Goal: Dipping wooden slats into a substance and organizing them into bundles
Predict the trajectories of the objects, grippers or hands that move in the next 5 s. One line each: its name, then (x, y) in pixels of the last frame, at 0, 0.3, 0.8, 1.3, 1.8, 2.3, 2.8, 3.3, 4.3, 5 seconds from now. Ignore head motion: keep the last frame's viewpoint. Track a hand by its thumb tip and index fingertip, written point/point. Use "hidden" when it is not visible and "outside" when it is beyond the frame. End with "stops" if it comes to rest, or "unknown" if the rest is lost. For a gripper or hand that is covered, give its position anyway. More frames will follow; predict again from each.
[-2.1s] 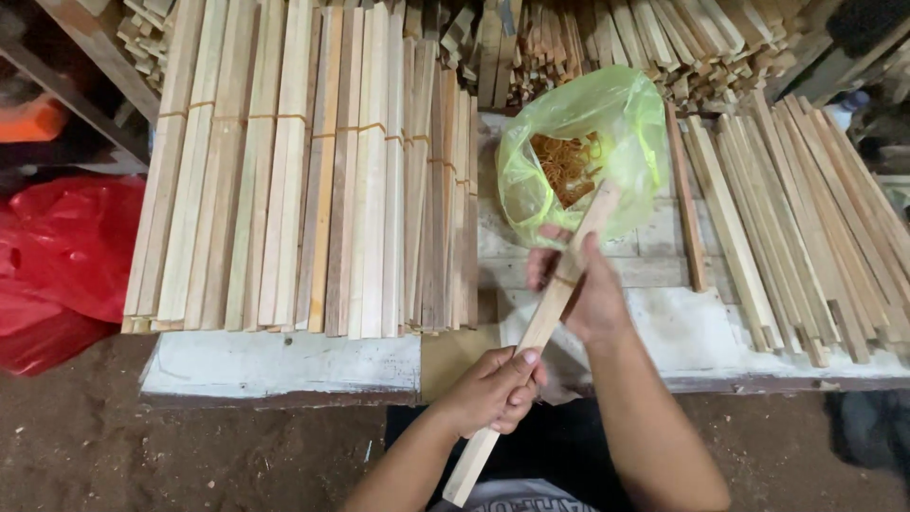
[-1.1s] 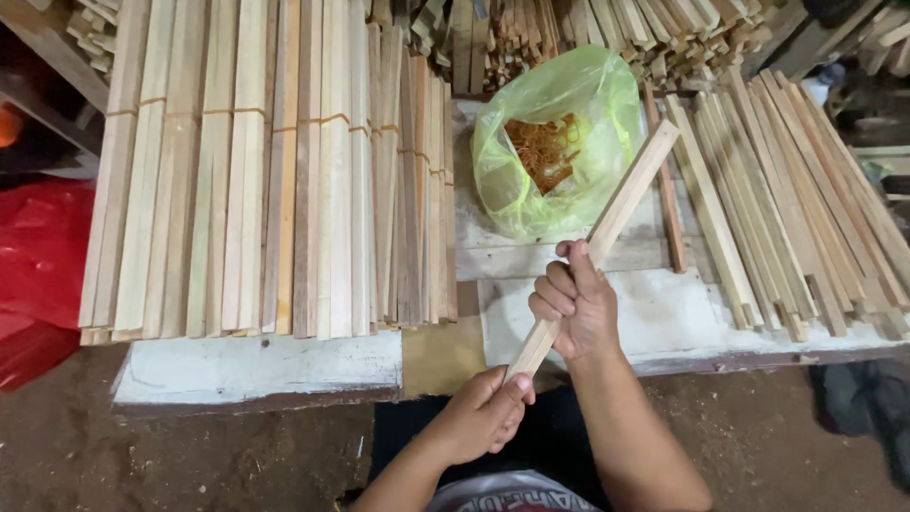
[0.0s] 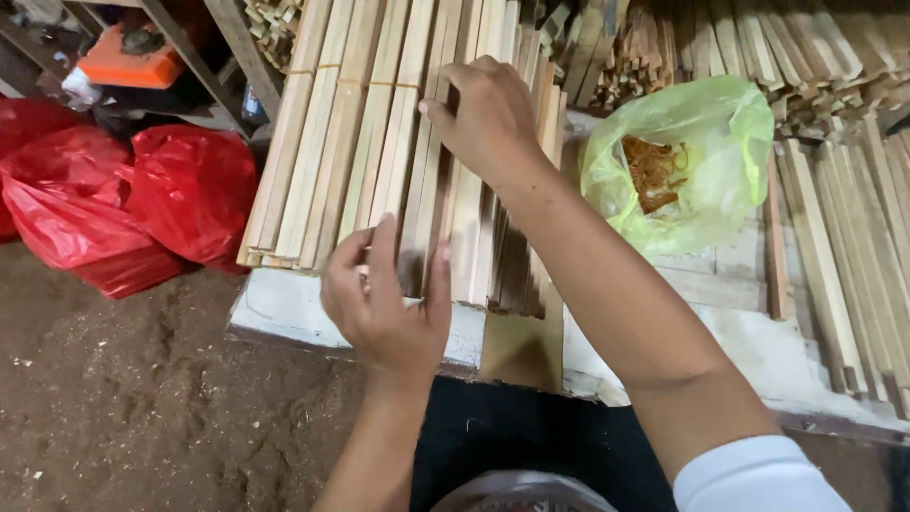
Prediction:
pair of pink and tan slats: (775, 235) (775, 235) (775, 235) (795, 224) (796, 251) (806, 275) (835, 260) (712, 205) (642, 251) (603, 286)
left hand: (428, 260)/(381, 229) (389, 288)/(307, 243) (514, 405)/(472, 351) (782, 336)/(775, 290) (799, 319)/(786, 313) (819, 341)/(811, 337) (805, 370)/(804, 352) (728, 239)/(740, 241) (651, 247)/(677, 262) (607, 249)/(621, 269)
right hand: (429, 103)/(443, 73) (457, 131)/(482, 94) (566, 178)/(573, 127) (759, 312)/(793, 300) (896, 360)/outside outside (783, 405)/(796, 390) (669, 411)/(690, 378) (652, 400)/(627, 412) (665, 206)/(667, 204)

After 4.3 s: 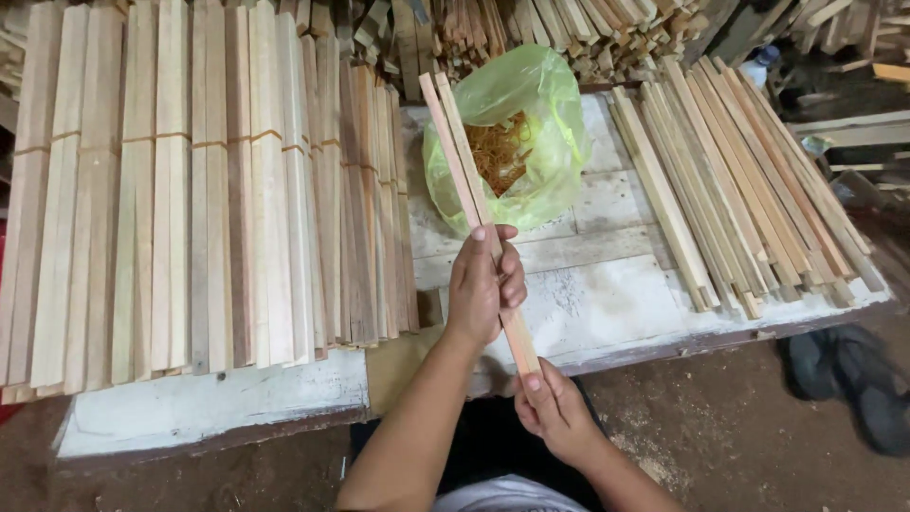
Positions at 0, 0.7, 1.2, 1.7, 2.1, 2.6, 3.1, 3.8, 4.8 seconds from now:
pair of pink and tan slats: (483, 235) (471, 274) (471, 270) (493, 323) (484, 352) (496, 362) (484, 322) (486, 350) (515, 296)
orange rubber band: hidden hidden (502, 246) (575, 266) (554, 244) (556, 263) (519, 266) (521, 272) (531, 259)
left hand: (482, 232)/(513, 238) (462, 238)/(481, 253) (495, 245)/(484, 247) (513, 320)/(516, 334) (490, 354)/(498, 376) (501, 358)/(506, 379) (489, 313)/(504, 334) (496, 337)/(504, 358) (489, 370)/(498, 394)
right hand: (530, 378)/(515, 394) (516, 177)/(517, 174) (506, 234)/(501, 234) (577, 257)/(569, 228) (551, 245)/(547, 217) (550, 257)/(543, 258) (570, 268)/(574, 227) (522, 210)/(517, 226) (552, 231)/(505, 234)

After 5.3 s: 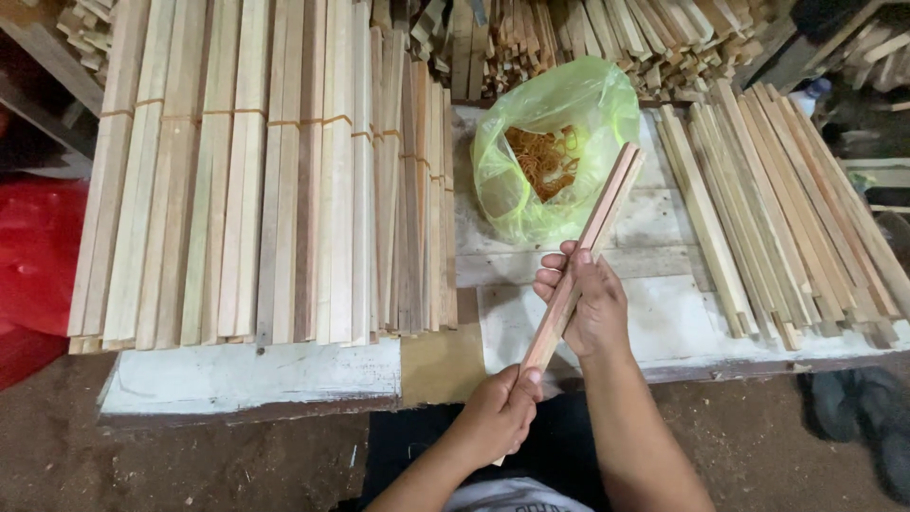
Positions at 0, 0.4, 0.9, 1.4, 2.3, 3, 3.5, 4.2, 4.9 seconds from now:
pair of pink and tan slats: (563, 303) (543, 298) (397, 175) (311, 148) (314, 158) stops
pair of pale cream slats: (705, 220) (705, 220) (705, 220) (705, 220) (705, 220) (705, 220) (678, 235) (682, 234) (713, 198)
orange rubber band: (566, 260) (557, 253) hidden hidden (312, 92) stops
left hand: (535, 370)/(537, 399) (522, 371)/(527, 398) (389, 384)/(349, 342) (323, 306)/(284, 282) (633, 343)/(629, 308) (702, 298)/(691, 286) (695, 287)/(680, 280) (690, 295)/(670, 281) (711, 290)/(699, 272)
right hand: (582, 251)/(564, 247) (561, 249)/(560, 246) (394, 90)/(416, 56) (271, 83)/(297, 34) (645, 247)/(652, 230) (747, 306)/(757, 303) (743, 330)/(755, 325) (724, 330)/(739, 332) (681, 360)/(678, 342)

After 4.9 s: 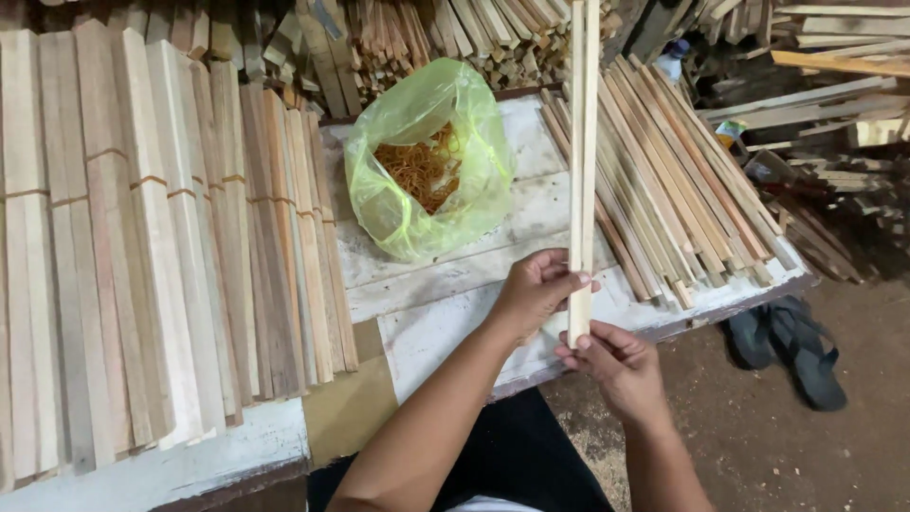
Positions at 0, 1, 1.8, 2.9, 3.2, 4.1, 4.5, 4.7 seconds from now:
pair of pale cream slats: (582, 178) (390, 257) (400, 262) (439, 355) (441, 360) (434, 333) (443, 343) (446, 360)
orange rubber band: hidden hidden (433, 236) (483, 212) (483, 224) (450, 252) (474, 246) (487, 249)
left hand: (586, 273)/(578, 255) (388, 253)/(414, 268) (426, 265)/(422, 260) (432, 372)/(440, 402) (433, 373)/(440, 404) (429, 363)/(441, 387) (440, 369)/(440, 398) (445, 373)/(445, 404)
right hand: (579, 342)/(576, 325) (437, 324)/(433, 295) (439, 222)/(436, 221) (464, 202)/(462, 205) (479, 205)/(476, 215) (437, 169)/(451, 146) (468, 154)/(470, 147) (477, 178)/(474, 180)

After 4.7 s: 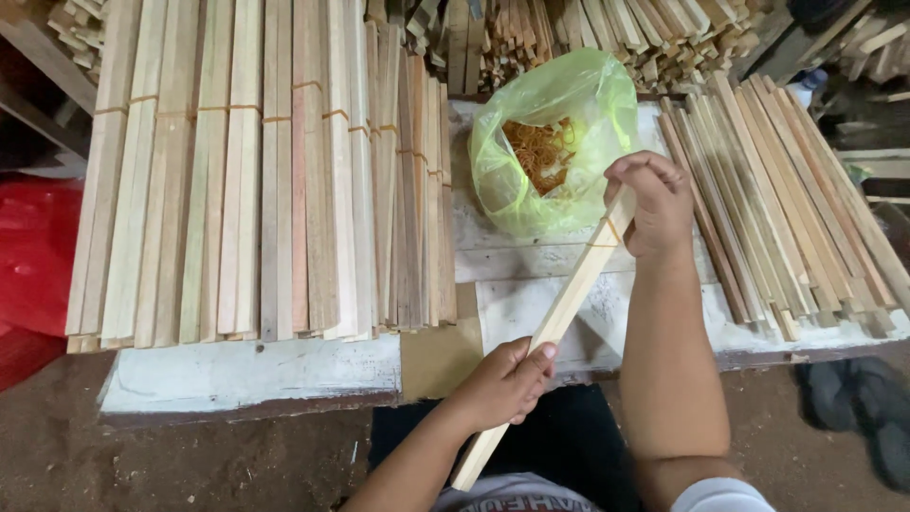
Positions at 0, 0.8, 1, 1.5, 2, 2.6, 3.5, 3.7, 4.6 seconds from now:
pair of pale cream slats: (549, 334) (594, 305) (582, 283) (579, 284) (499, 213) (108, 184) (117, 146) stops
orange rubber band: (606, 239) (641, 245) (619, 236) (564, 212) (503, 187) (100, 71) (123, 90) stops
left hand: (552, 344)/(545, 373) (543, 371)/(556, 394) (535, 361)/(542, 391) (537, 366)/(539, 396) (473, 394)/(468, 370) (96, 307)/(58, 298) (520, 356)/(520, 353) (631, 329)/(633, 319) (693, 294)/(680, 282)
right hand: (619, 168)/(617, 169) (699, 170)/(672, 168) (609, 233)/(586, 246) (584, 252)/(566, 253) (509, 182)/(517, 169) (90, 88)/(83, 52) (489, 178)/(484, 173) (654, 255)/(668, 244) (726, 310)/(734, 308)

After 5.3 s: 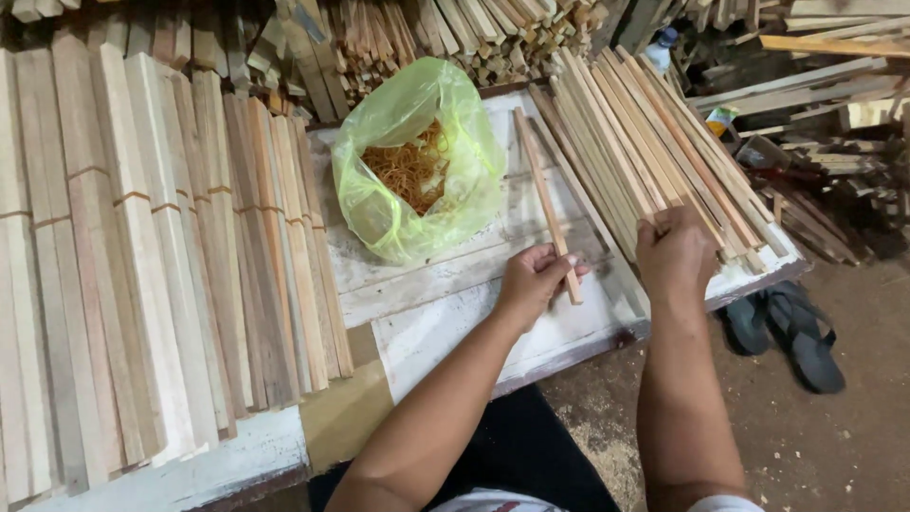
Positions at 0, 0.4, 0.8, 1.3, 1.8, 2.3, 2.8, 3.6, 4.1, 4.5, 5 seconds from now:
pair of peach-brown slats: (547, 206) (559, 211) (569, 195) (485, 202) (462, 235) (393, 267) (422, 289) (409, 281) (442, 363) (451, 383) (447, 338)
orange rubber band: hidden hidden hidden hidden hidden hidden hidden (423, 271) (516, 230) (496, 248) (464, 260)
left hand: (572, 262)/(564, 252) (583, 270)/(573, 261) (580, 271)/(580, 258) (504, 237)/(518, 246) (472, 265)/(492, 278) (388, 251)/(407, 267) (416, 266)/(427, 280) (424, 271)/(427, 272) (441, 359)/(459, 368) (442, 389)/(464, 389) (437, 352)/(461, 352)
right hand: (643, 231)/(660, 229) (583, 290)/(591, 283) (581, 333)/(591, 315) (509, 399)/(525, 350) (497, 396)/(510, 344) (455, 350)/(450, 318) (441, 163)/(444, 155) (442, 268)/(438, 273) (504, 248)/(509, 208) (493, 239)/(496, 247) (493, 254)/(514, 204)

